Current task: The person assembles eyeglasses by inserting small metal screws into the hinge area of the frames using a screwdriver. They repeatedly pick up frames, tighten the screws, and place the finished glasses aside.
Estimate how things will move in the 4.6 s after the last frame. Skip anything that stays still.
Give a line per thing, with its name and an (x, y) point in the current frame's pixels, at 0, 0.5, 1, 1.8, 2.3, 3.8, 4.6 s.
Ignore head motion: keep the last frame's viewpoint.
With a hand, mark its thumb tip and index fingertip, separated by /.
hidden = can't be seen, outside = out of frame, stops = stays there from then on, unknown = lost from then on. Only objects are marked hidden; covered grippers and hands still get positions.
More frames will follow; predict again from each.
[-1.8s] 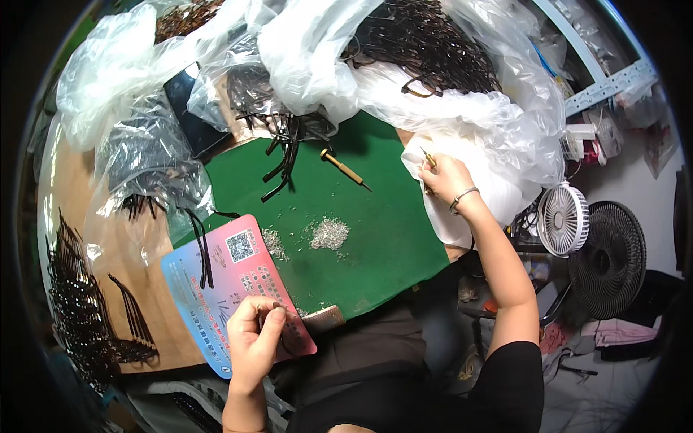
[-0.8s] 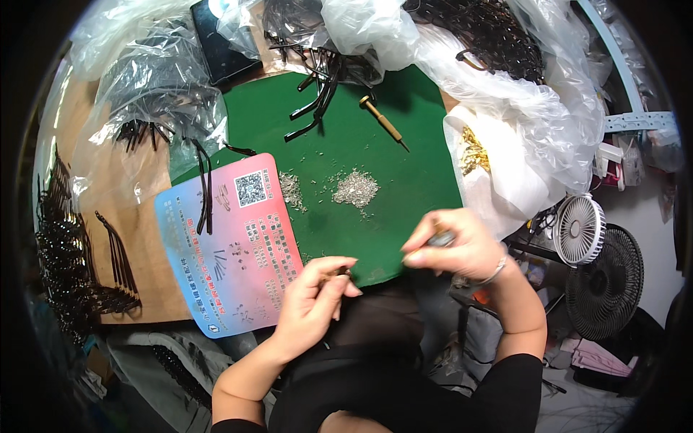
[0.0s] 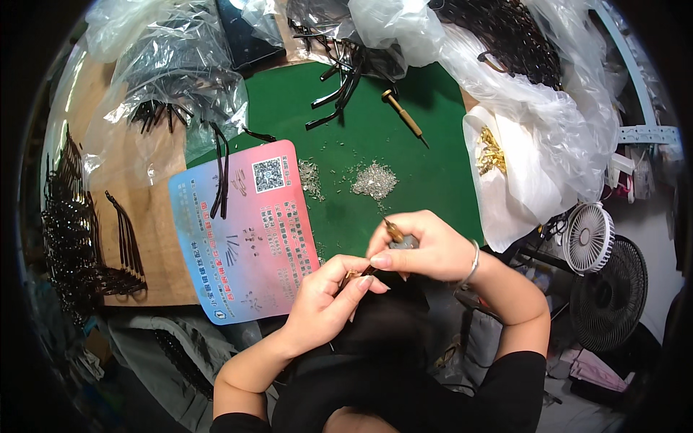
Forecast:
brass screwdriver with grey grip: (401, 238) (402, 241) (411, 226) (410, 220) (407, 220) (369, 257) (354, 257)
dark eyeglass temple arm: (346, 284) (318, 278) (329, 267) (310, 272) (314, 269) (326, 262) (325, 259)
left hand: (365, 279)/(374, 266) (332, 272)/(340, 253) (336, 261)/(343, 239) (321, 265)/(326, 246) (324, 263)/(330, 246) (328, 259)/(332, 236) (329, 257)/(330, 232)
right hand: (372, 264)/(379, 262) (388, 263)/(386, 216) (408, 243)/(406, 213) (402, 233)/(388, 206) (400, 236)/(386, 205) (355, 272)/(346, 251) (357, 265)/(343, 246)

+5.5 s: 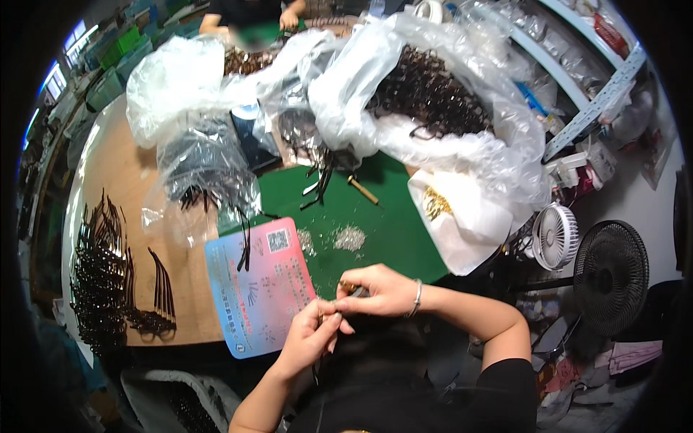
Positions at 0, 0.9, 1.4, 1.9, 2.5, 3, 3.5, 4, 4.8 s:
brass screwdriver with grey grip: (356, 292) (436, 135) (356, 319) (354, 327) (353, 325) (334, 284) (357, 276) (355, 274) (353, 270)
dark eyeglass frame front: (426, 132) (431, 125) (316, 309) (324, 316) (323, 315) (318, 328) stops
dark eyeglass temple arm: (322, 338) (285, 300) (266, 279) (250, 298) (267, 305) (279, 320) (291, 323) stops
dark eyeglass temple arm: (317, 366) (299, 286) (258, 338) (283, 343) (310, 321) (310, 326) (317, 326) stops
left hand: (338, 315)/(342, 310) (287, 290)/(300, 258) (280, 280)/(287, 282) (288, 293)/(288, 291) (297, 288)/(296, 286) (303, 297)/(303, 288) (310, 295)/(311, 288) stops
right hand: (343, 306)/(345, 298) (426, 138)/(433, 141) (347, 332)/(345, 329) (345, 341)/(343, 331) (345, 337)/(339, 327) (333, 300)/(329, 259) (350, 289)/(335, 270) (352, 286)/(335, 265) (351, 288)/(329, 269)

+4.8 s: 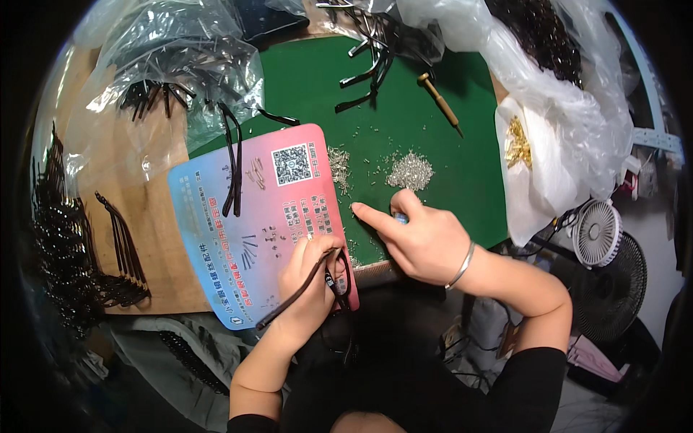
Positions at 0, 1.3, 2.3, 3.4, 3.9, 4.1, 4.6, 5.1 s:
brass screwdriver with grey grip: (398, 219) (378, 238) (398, 222) (399, 230) (405, 234) (409, 240) (384, 270) (381, 274)
dark eyeglass frame front: (345, 300) (341, 300) (331, 260) (320, 228) (317, 225) (318, 226) (329, 226) (328, 225)
dark eyeglass temple arm: (297, 290) (285, 264) (274, 263) (273, 192) (254, 194) (253, 193) (253, 187) (250, 185)
dark eyeglass temple arm: (340, 300) (345, 307) (343, 281) (288, 308) (336, 351) (345, 344) (324, 341) (329, 347)
left hand: (331, 254)/(337, 243) (327, 257)/(334, 239) (305, 206)/(311, 192) (307, 283)/(302, 276) (344, 295)/(343, 284) (343, 292)/(341, 289) (343, 288)/(341, 286) (340, 284)/(340, 285)
right hand: (390, 243)/(362, 214) (374, 260)/(350, 237) (382, 252)/(371, 220) (396, 238)/(372, 220) (396, 251)/(369, 229) (398, 261)/(377, 238) (388, 287)/(360, 279) (385, 288)/(354, 279)

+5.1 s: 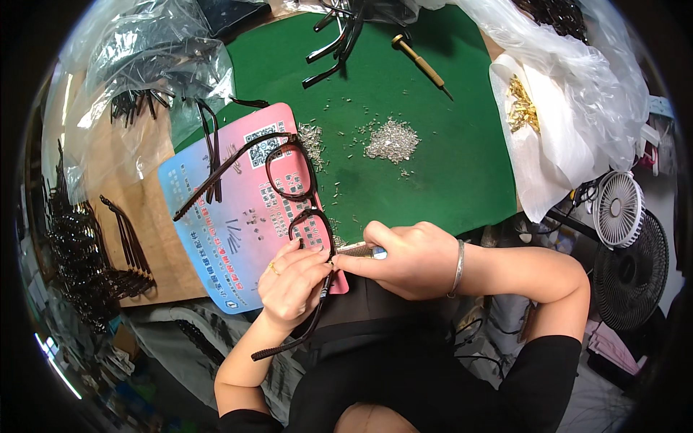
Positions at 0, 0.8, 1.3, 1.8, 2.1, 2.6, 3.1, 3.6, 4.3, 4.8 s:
brass screwdriver with grey grip: (372, 252) (381, 225) (397, 222) (395, 206) (514, 99) (522, 154) (422, 224) (401, 222) (440, 190) (437, 190)
dark eyeglass frame front: (306, 202) (290, 214) (165, 294) (188, 284) stops
dark eyeglass temple arm: (224, 169) (202, 143) (176, 187) (193, 198) stops
dark eyeglass temple arm: (306, 330) (324, 310) (143, 243) stops
dark eyeglass temple arm: (210, 152) (210, 152) (210, 152) (177, 157) (275, 247) (344, 252) (379, 268) (379, 273) (353, 241) (353, 243)
left hand: (331, 264)/(329, 265) (349, 270)/(351, 268) (196, 217)/(188, 213) (167, 123)/(165, 112) (266, 230)/(260, 225) (329, 258)/(341, 226) (378, 278)/(392, 254) (381, 274)/(393, 245) (350, 235)/(352, 215) (350, 240)/(352, 219)
right hand: (378, 268)/(342, 258) (387, 242)/(375, 211) (390, 235)/(381, 211) (396, 226)/(395, 208) (509, 113)/(516, 114) (503, 164)/(495, 149) (396, 253)/(388, 241) (379, 262)/(379, 230) (429, 205)/(414, 178) (426, 202)/(411, 175)

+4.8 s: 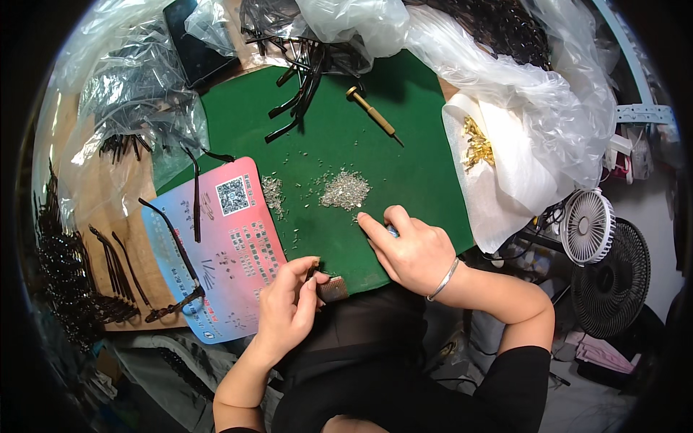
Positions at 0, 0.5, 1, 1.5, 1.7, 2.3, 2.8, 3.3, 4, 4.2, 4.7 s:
brass screwdriver with grey grip: (391, 231) (380, 229) (335, 275) (324, 276) (320, 275) (344, 261) (363, 254) (463, 153) (416, 251) (391, 254) (378, 267)
dark eyeglass temple arm: (314, 281) (302, 277) (302, 274) (302, 275) (300, 274) (302, 244) (288, 89) (281, 289) (323, 291) (322, 301) (311, 308)
dark eyeglass temple arm: (291, 101) (291, 101) (291, 101) (291, 101) (291, 101) (291, 101) (300, 66) (302, 307) (336, 300) (337, 301) (334, 310)
left hand: (311, 279)/(312, 260) (304, 276)/(304, 261) (308, 273)/(303, 256) (304, 271)/(303, 254) (304, 270)/(301, 253) (301, 243)/(297, 219) (299, 93)/(301, 76) (299, 271)/(300, 277) (337, 283)/(348, 259) (340, 295)/(349, 276) (339, 295)/(354, 293)
right hand: (381, 242)/(366, 219) (385, 243)/(364, 219) (340, 290)/(319, 272) (328, 281)/(319, 279) (322, 277)/(308, 262) (347, 278)/(336, 248) (361, 267)/(355, 247) (465, 163)/(472, 157) (392, 281)/(382, 265) (356, 280)/(358, 274) (355, 297)/(354, 288)

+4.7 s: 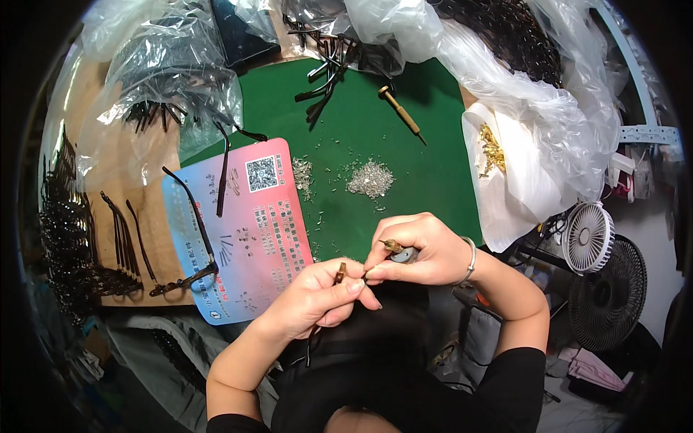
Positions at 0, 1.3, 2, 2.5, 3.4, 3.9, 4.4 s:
brass screwdriver with grey grip: (400, 251) (410, 222) (408, 220) (350, 260) (345, 255) (372, 231) (486, 36)
dark eyeglass temple arm: (332, 287) (320, 272) (310, 259) (321, 262) (323, 257) (300, 248) (280, 289)
dark eyeglass temple arm: (352, 292) (333, 272) (320, 278) (330, 248) (330, 243) (309, 274) (304, 268)
left hand: (359, 277)/(373, 277) (328, 267)/(335, 246) (320, 254)/(327, 238) (325, 258)/(327, 235) (324, 256)/(329, 233) (307, 246)/(322, 234) (270, 297)/(297, 228)
right hand: (376, 277)/(375, 270) (401, 237)/(388, 205) (401, 238)/(384, 204) (356, 274)/(343, 254) (344, 258)/(334, 257) (375, 253)/(371, 225) (480, 52)/(478, 54)

